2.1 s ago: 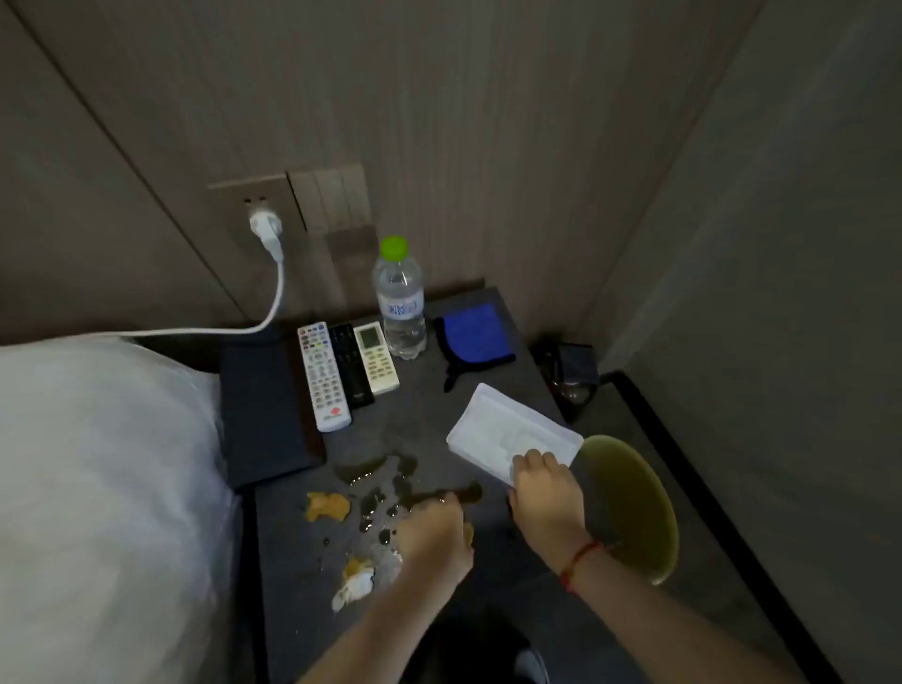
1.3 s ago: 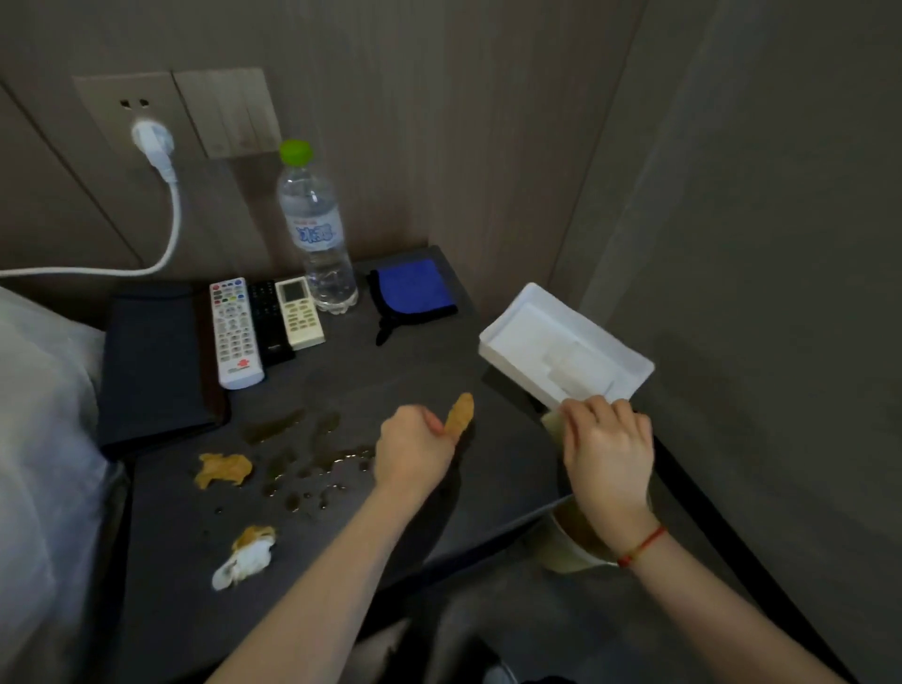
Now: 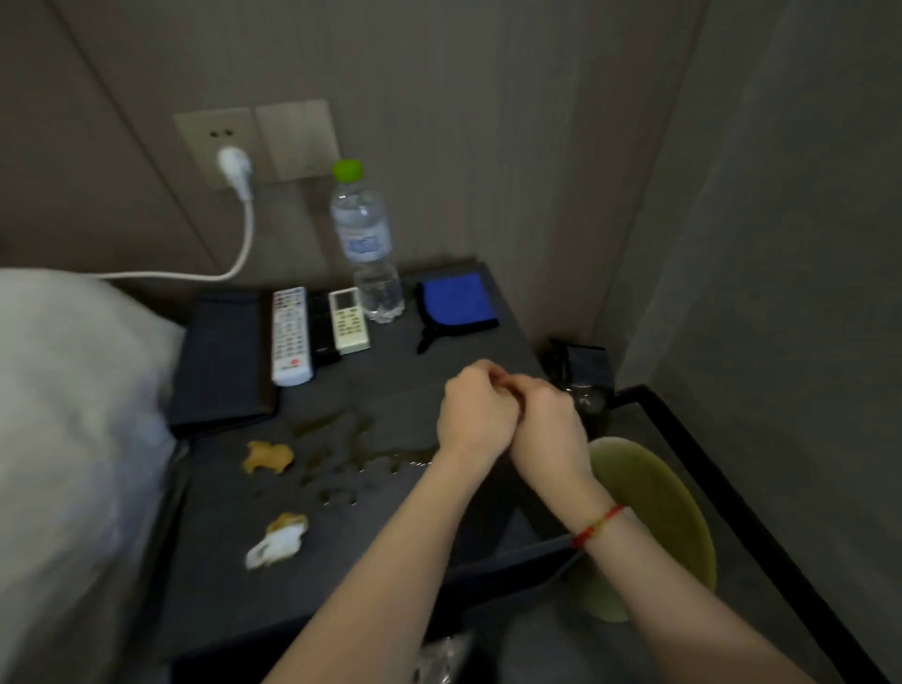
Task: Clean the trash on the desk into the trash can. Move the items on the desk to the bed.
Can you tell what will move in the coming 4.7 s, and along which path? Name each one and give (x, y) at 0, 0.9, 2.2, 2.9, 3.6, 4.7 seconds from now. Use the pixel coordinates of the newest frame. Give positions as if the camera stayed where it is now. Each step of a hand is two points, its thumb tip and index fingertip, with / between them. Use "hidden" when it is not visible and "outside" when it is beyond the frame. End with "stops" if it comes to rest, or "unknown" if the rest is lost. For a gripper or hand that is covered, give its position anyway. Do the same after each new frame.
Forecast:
orange peel piece: (268, 457) (317, 427) hidden hidden hidden hidden
crumpled stained white tissue: (278, 542) (336, 486) hidden hidden hidden hidden
dark leather folder: (223, 358) (223, 358) (223, 358) (229, 357) (224, 355) (136, 359)
white TV remote with colored buttons: (290, 336) (290, 336) (290, 336) (290, 336) (283, 334) (228, 327)
left hand: (494, 381)/(505, 371) (297, 428)/(304, 426) (527, 392)/(538, 377) (185, 384)/(162, 397) (188, 371)/(193, 373) (76, 400)/(100, 408)
right hand: (503, 394)/(491, 378) (326, 485)/(345, 462) (556, 405)/(543, 390) (265, 385)/(276, 386) (288, 354)/(295, 367) (215, 365)/(236, 360)

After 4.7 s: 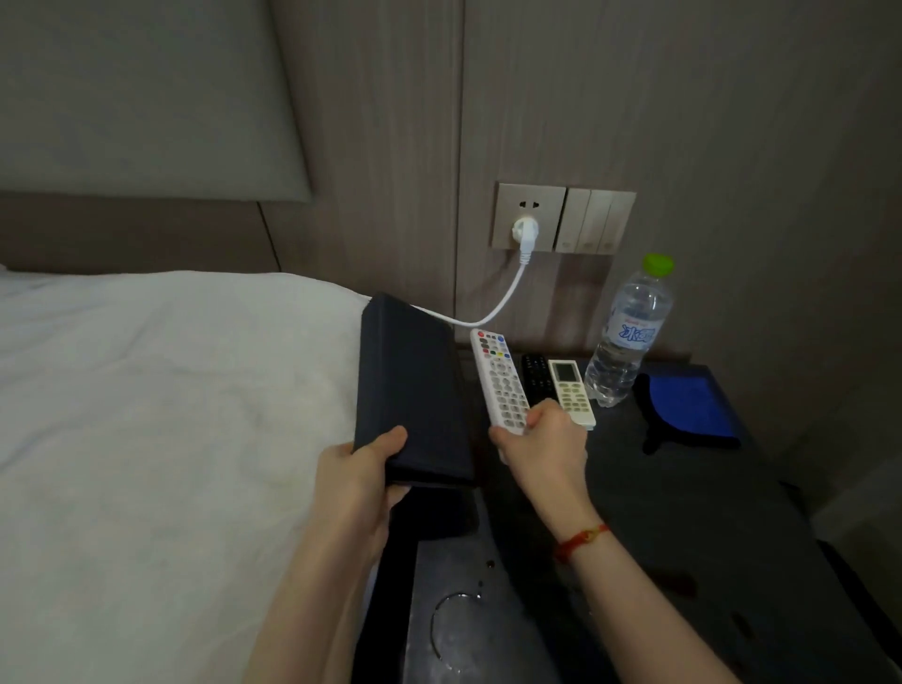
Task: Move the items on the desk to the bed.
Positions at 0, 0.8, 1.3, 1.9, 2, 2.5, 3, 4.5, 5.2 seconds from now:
dark leather folder: (413, 392) outside outside outside stops
white TV remote with colored buttons: (502, 385) outside outside outside stops
black remote: (536, 381) (536, 381) (536, 381) (536, 381) (536, 381) (536, 381) (530, 392) (12, 513) (39, 539)
cream air conditioner remote: (571, 394) (571, 394) (571, 394) (571, 394) (571, 394) (571, 394) (570, 390) (84, 471) (106, 480)
left hand: (409, 434)/(412, 442) outside outside (323, 437)/(333, 400) (415, 430)/(418, 413) (553, 410)/(531, 402) (539, 422)/(516, 406) (21, 536)/outside (119, 440)/(87, 400)
right hand: (496, 422)/(523, 425) outside outside (387, 431)/(401, 447) (473, 425)/(483, 438) (592, 419)/(593, 428) (563, 406)/(598, 402) (21, 514)/(114, 477) (222, 408)/(243, 419)

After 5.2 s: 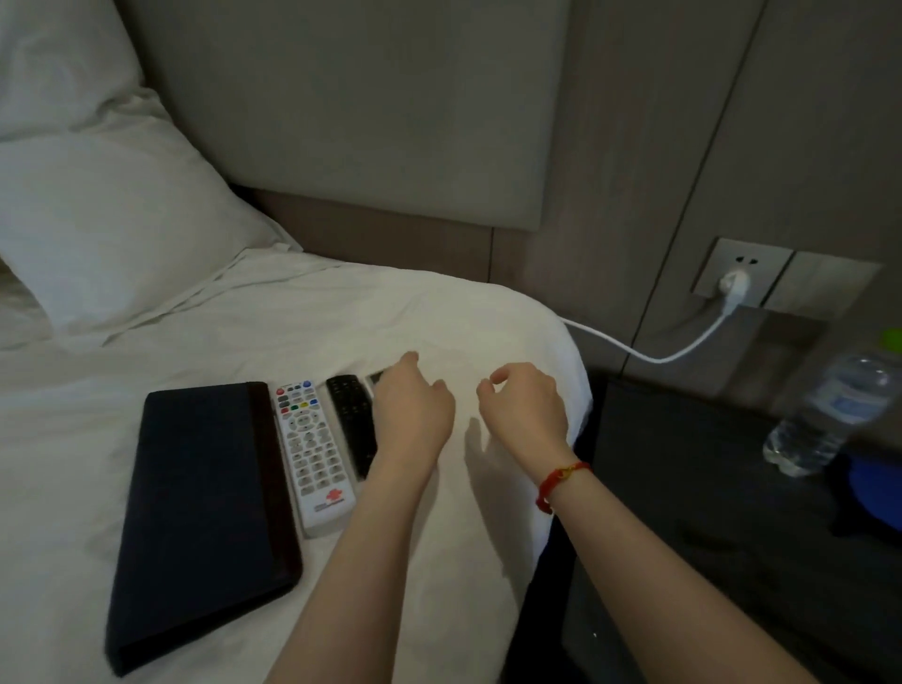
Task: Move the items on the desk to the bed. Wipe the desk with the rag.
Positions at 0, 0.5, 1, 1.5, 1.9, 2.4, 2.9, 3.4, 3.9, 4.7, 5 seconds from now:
clear water bottle with green cap: (840, 406) (846, 398) (837, 400) (743, 400) (572, 352) (432, 356) (433, 387) stops
blue rag with black trim: (874, 494) (874, 494) (874, 494) (874, 494) (874, 494) (874, 494) (874, 494) (874, 494) (880, 502) (848, 536) (836, 552)
left hand: (431, 378)/(408, 349) (766, 397)/(724, 358) outside/(839, 350) (792, 361)/(756, 351) (561, 294)/(541, 317) (416, 307)/(375, 287) (499, 330)/(496, 309) (788, 448)/(801, 437) (843, 522)/(867, 494) (839, 534)/(842, 528) (805, 527)/(800, 516)
right hand: (489, 375)/(493, 387) (801, 415)/(888, 416) (841, 404)/(848, 407) (746, 473)/(786, 423) (612, 414)/(635, 370) (443, 377)/(476, 363) (506, 377)/(509, 364) (824, 467)/(812, 483) (877, 516)/(871, 515) (868, 546)/(852, 539) outside

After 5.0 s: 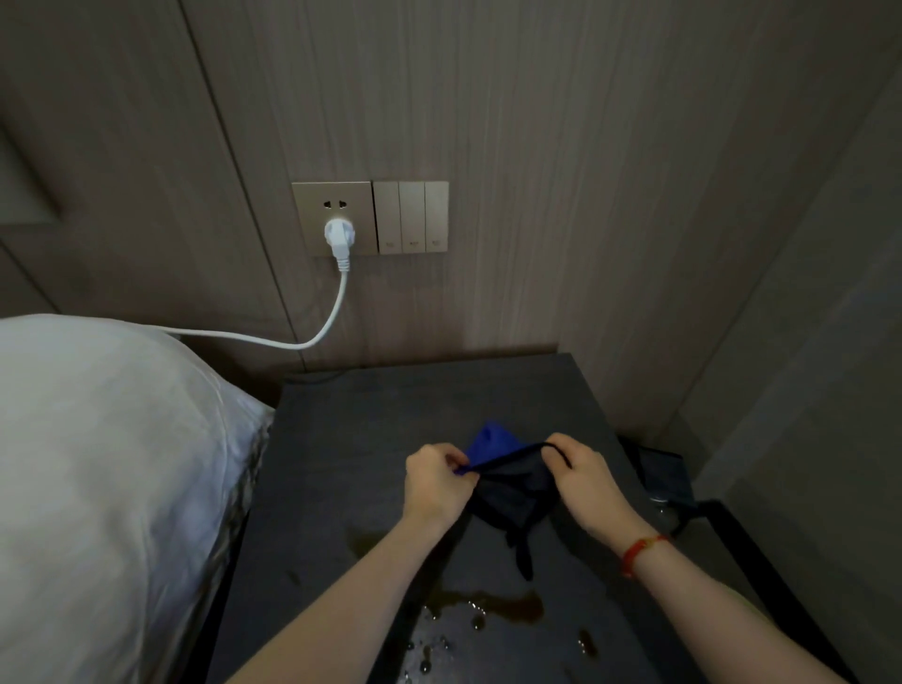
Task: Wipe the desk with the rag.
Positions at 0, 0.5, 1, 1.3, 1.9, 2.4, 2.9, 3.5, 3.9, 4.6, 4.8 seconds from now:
blue rag with black trim: (507, 472) (517, 448) (363, 317) (347, 433) (353, 474) (367, 457) (363, 410) (358, 467) (353, 584) (363, 596) (367, 517)
left hand: (471, 467)/(468, 456) (395, 414)/(394, 407) (219, 246)/(233, 236) (247, 463)/(271, 455) (307, 458)/(292, 429) (332, 436)/(310, 402) (333, 387)/(315, 362) (320, 458)/(300, 423) (308, 577)/(283, 525) (316, 585)/(290, 529) (327, 505)/(306, 464)
right hand: (543, 448)/(542, 465) (540, 356)/(529, 362) (444, 246)/(434, 258) (437, 450)/(409, 450) (376, 459)/(363, 431) (346, 444)/(356, 405) (345, 391)/(354, 364) (334, 464)/(348, 426) (327, 589)/(345, 527) (334, 599)/(351, 536) (345, 516)/(359, 470)

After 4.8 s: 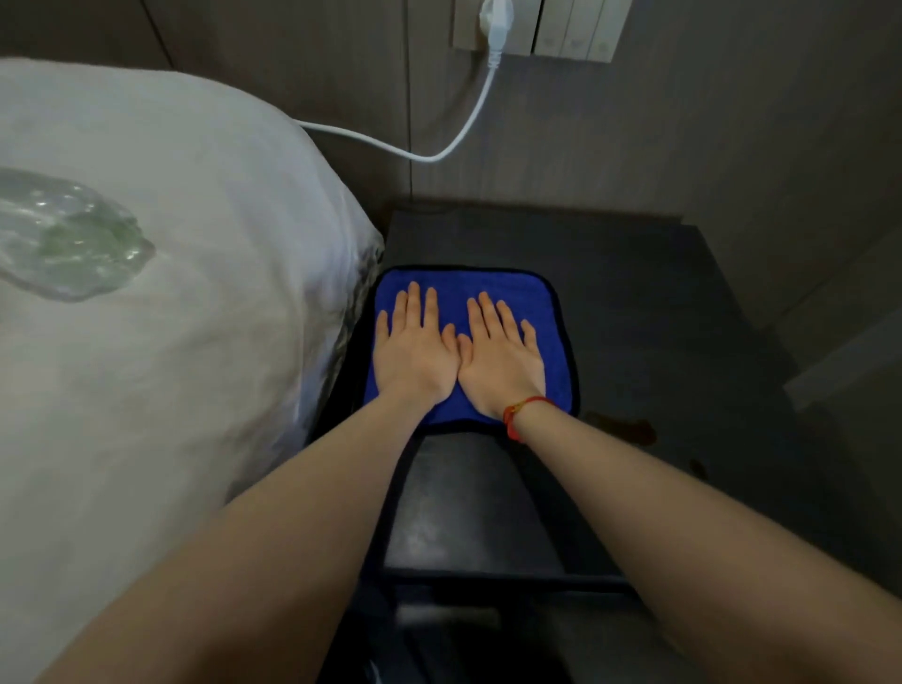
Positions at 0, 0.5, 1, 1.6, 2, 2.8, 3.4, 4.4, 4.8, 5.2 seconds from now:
blue rag with black trim: (468, 348) (469, 258) (472, 263) (485, 391) (496, 466) (499, 316) (503, 259) (535, 388) (556, 462) (555, 451)
left hand: (445, 320)/(424, 281) (453, 231)/(435, 203) (455, 242)/(438, 212) (463, 367)/(441, 321) (471, 438)/(446, 381) (480, 290)/(461, 253) (487, 230)/(470, 201) (515, 365)/(495, 320) (533, 434)/(509, 380) (534, 417)/(509, 365)
right hand: (462, 332)/(474, 296) (467, 237)/(477, 212) (469, 247)/(479, 222) (479, 378)/(491, 335) (490, 456)/(504, 400) (497, 299)/(507, 267) (500, 236)/(508, 212) (531, 377)/(540, 335) (550, 450)/(558, 397) (550, 430)/(558, 380)

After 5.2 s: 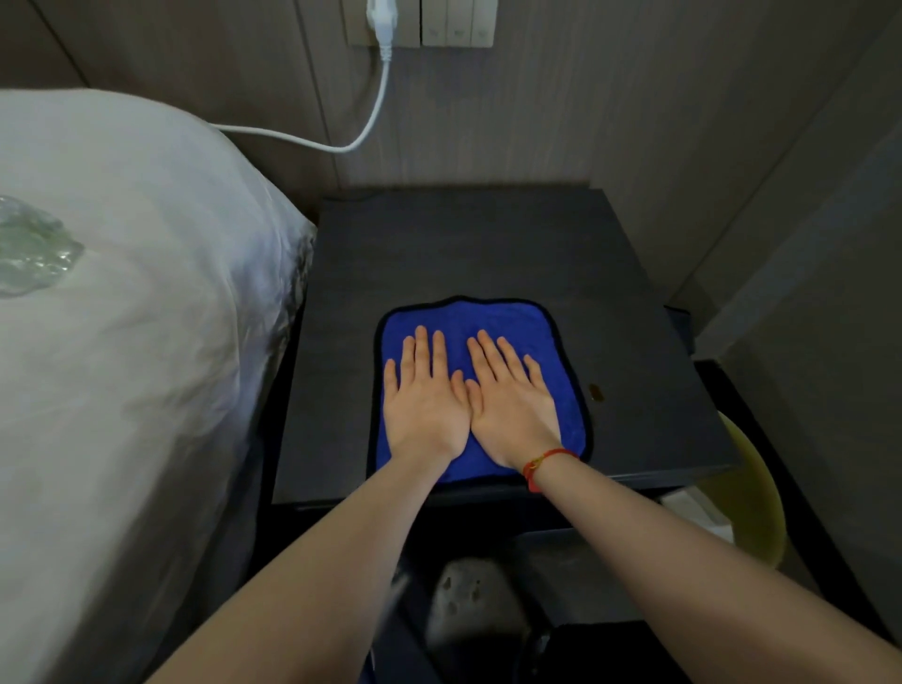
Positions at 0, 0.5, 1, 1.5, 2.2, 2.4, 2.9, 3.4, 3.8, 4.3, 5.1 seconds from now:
blue rag with black trim: (476, 392) (475, 286) (476, 232) (478, 244) (504, 364) (512, 396) (514, 376) (509, 269) (509, 236) (516, 265) (556, 408)
left hand: (455, 366)/(431, 324) (454, 265)/(434, 234) (456, 209)/(438, 185) (461, 227)/(444, 201) (485, 344)/(462, 304) (492, 373)/(467, 330) (494, 349)/(471, 309) (492, 248)/(474, 220) (492, 215)/(474, 192) (500, 249)/(482, 222) (536, 386)/(513, 338)
right hand: (468, 375)/(475, 332) (466, 271)/(473, 242) (469, 212)/(473, 190) (473, 232)/(478, 208) (499, 351)/(504, 312) (507, 382)/(513, 338) (508, 357)/(514, 316) (505, 252)/(510, 226) (503, 219)/(509, 196) (511, 254)/(516, 228) (549, 396)/(556, 351)

